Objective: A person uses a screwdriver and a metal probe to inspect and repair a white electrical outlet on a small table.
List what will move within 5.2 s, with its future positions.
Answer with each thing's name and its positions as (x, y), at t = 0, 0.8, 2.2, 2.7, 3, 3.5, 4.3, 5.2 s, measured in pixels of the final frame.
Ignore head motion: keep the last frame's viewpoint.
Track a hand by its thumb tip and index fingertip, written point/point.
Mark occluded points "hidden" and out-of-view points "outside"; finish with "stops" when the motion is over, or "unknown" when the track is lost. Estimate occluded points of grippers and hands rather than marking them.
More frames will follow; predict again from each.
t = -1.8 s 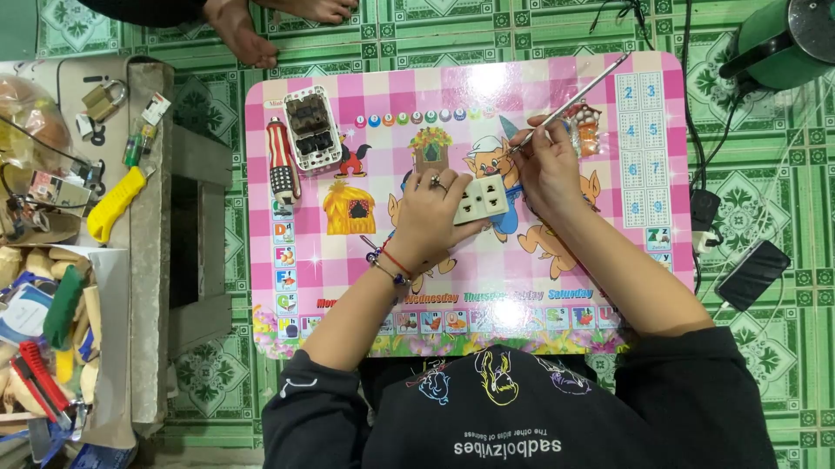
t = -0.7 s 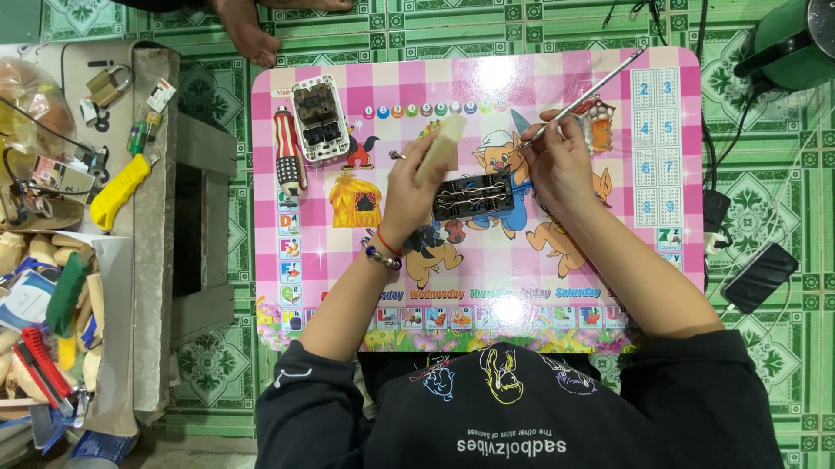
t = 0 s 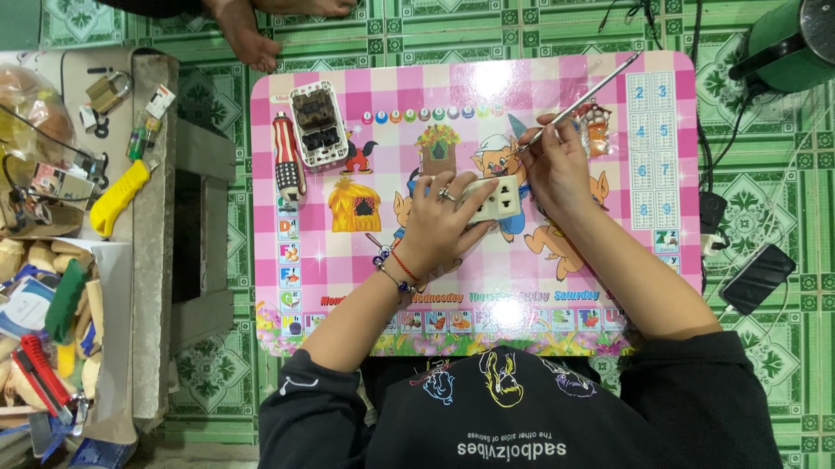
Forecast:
long metal probe: (579, 102) (578, 102) (555, 116) (540, 125) (534, 133) (509, 157) (501, 149) (504, 156)
left hand: (497, 217)/(500, 178) (494, 214)/(495, 171) (488, 216)/(485, 175) (487, 216)/(483, 176) (486, 216)/(484, 175) (505, 192)/(507, 164) (498, 175)/(513, 172) (499, 180)/(498, 177)
right hand: (550, 126)/(544, 119) (548, 127)/(540, 121) (511, 158)/(511, 155) (489, 173)/(492, 169) (487, 178)/(491, 173) (476, 181)/(486, 180) (486, 185)/(478, 181) (484, 186)/(479, 182)

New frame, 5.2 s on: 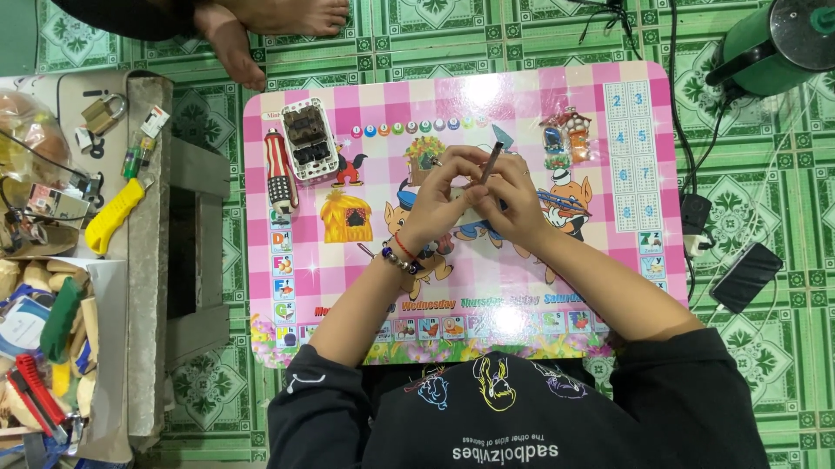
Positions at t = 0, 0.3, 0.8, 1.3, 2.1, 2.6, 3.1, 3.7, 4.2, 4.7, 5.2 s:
long metal probe: (491, 164) (497, 163) (497, 165) (503, 166) (490, 163) (496, 171) (527, 158) (500, 166) (484, 181) (480, 184) (491, 180)
left hand: (486, 187)/(485, 184) (485, 182)/(493, 189) (493, 190)/(495, 179) (488, 186)/(491, 182) (484, 185)/(485, 186) (484, 184)/(493, 187) (451, 165)/(486, 153) (449, 165)/(493, 154) (473, 179)/(484, 195) (468, 181)/(485, 206) (481, 186)/(486, 197)
right hand: (472, 194)/(467, 189) (470, 193)/(467, 187) (469, 193)/(468, 187) (467, 192)/(468, 183) (471, 191)/(470, 185) (471, 192)/(468, 181) (475, 187)/(481, 184) (461, 190)/(474, 186) (466, 199)/(469, 197) (476, 201)/(482, 208) (479, 197)/(481, 204)

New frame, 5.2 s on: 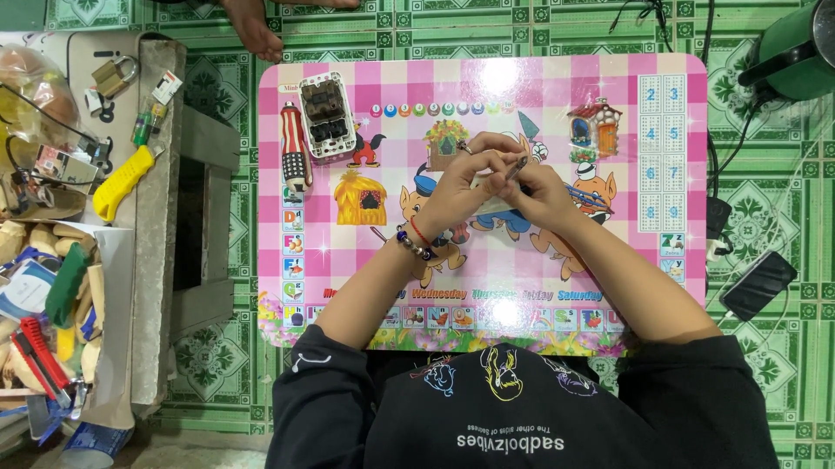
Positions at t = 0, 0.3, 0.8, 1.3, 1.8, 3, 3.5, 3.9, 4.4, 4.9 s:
long metal probe: (514, 171) (519, 175) (518, 168) (516, 160) (518, 168) (508, 156) (554, 120) (603, 98) (601, 97) (610, 102)
left hand: (508, 176)/(511, 188) (514, 186)/(510, 185) (510, 178)/(518, 186) (503, 168)/(521, 179) (513, 181)/(515, 186) (508, 173)/(523, 173) (494, 160)/(517, 145) (492, 161)/(515, 151) (525, 223)/(503, 163) (513, 216)/(491, 173)
right hand: (501, 188)/(502, 195) (492, 192)/(496, 195) (500, 192)/(516, 199) (501, 186)/(503, 199) (499, 189)/(503, 194) (498, 185)/(495, 180) (523, 164)/(514, 158) (564, 129)/(552, 128) stops

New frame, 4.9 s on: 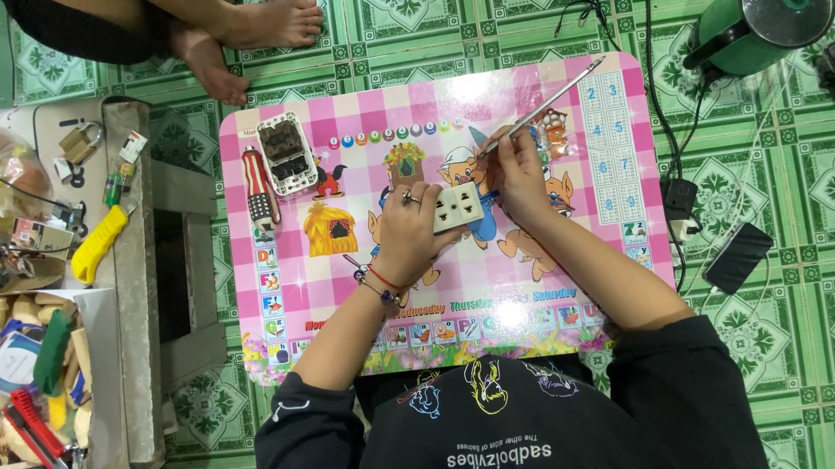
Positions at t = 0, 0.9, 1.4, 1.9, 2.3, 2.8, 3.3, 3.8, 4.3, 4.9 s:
white outlet cover: (451, 208) (448, 205) (380, 166) (410, 180) (457, 214) (454, 206) (454, 206) (454, 206) (445, 212) (443, 215)
long metal probe: (540, 108) (537, 110) (539, 111) (539, 109) (542, 110) (540, 111) (540, 112) (537, 116) (519, 155) (514, 155)
left hand: (469, 227)/(441, 188) (468, 222)/(435, 185) (385, 175)/(383, 161) (420, 197)/(404, 162) (465, 226)/(463, 194) (462, 223)/(454, 185) (462, 224)/(456, 184) (470, 234)/(456, 185) (462, 213)/(450, 197) (458, 214)/(447, 206)
right hand: (506, 137)/(493, 139) (503, 141)/(491, 141) (504, 140)/(490, 142) (505, 138)/(492, 142) (507, 139)/(493, 141) (506, 141)/(492, 143) (504, 143)/(491, 145) (501, 148)/(489, 150) (471, 191)/(462, 190) (469, 191)/(461, 191)

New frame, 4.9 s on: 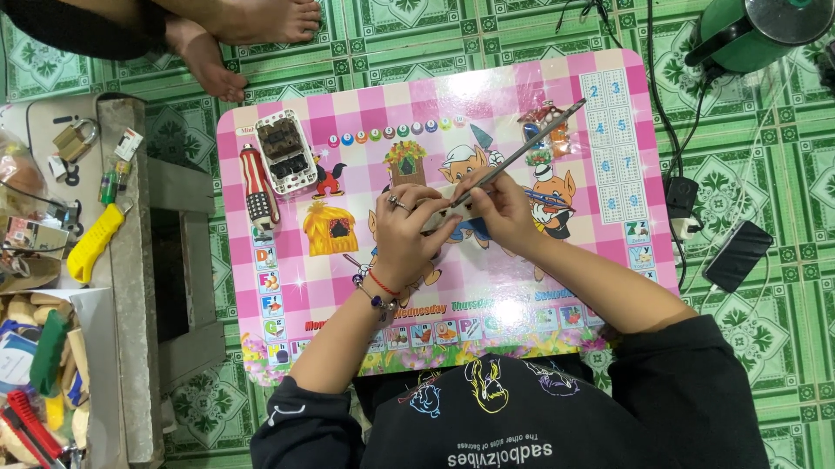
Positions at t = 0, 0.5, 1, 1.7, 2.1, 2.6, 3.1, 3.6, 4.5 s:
long metal probe: (518, 154) (519, 147) (505, 172) (523, 189) (510, 211) (510, 164) (510, 150) (523, 156) (500, 142)
left hand: (460, 213)/(450, 204) (465, 220)/(442, 193) (459, 214)/(432, 200) (460, 215)/(446, 191) (459, 217)/(450, 186) (460, 218)/(452, 188) (460, 218)/(454, 189) (461, 218)/(453, 190) (469, 227)/(457, 185)
right hand: (472, 189)/(464, 189) (468, 184)/(469, 188) (456, 196)/(453, 191) (469, 192)/(466, 190) (460, 207)/(456, 204) (466, 188)/(466, 191) (467, 184)/(466, 184) (472, 184)/(468, 186) (459, 182)/(461, 189)

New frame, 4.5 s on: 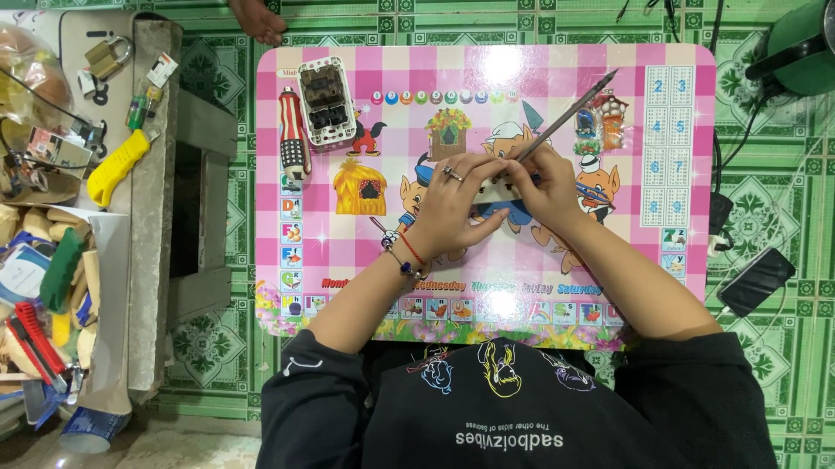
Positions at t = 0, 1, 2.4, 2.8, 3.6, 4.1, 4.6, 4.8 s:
long metal probe: (557, 124) (531, 133) (522, 128) (512, 122) (528, 119) (522, 124) (534, 144) (535, 135)
left hand: (511, 209)/(508, 163) (511, 184)/(512, 138) (514, 156)/(526, 147) (509, 149)/(524, 140) (511, 149)/(528, 140) (522, 159)/(534, 133) (519, 165)/(528, 149) (515, 157)/(525, 140)
right hand: (506, 161)/(506, 169) (491, 165)/(502, 167) (489, 184)/(493, 167) (509, 173)/(497, 165) (502, 175)/(498, 169) (499, 173)/(495, 166) stops

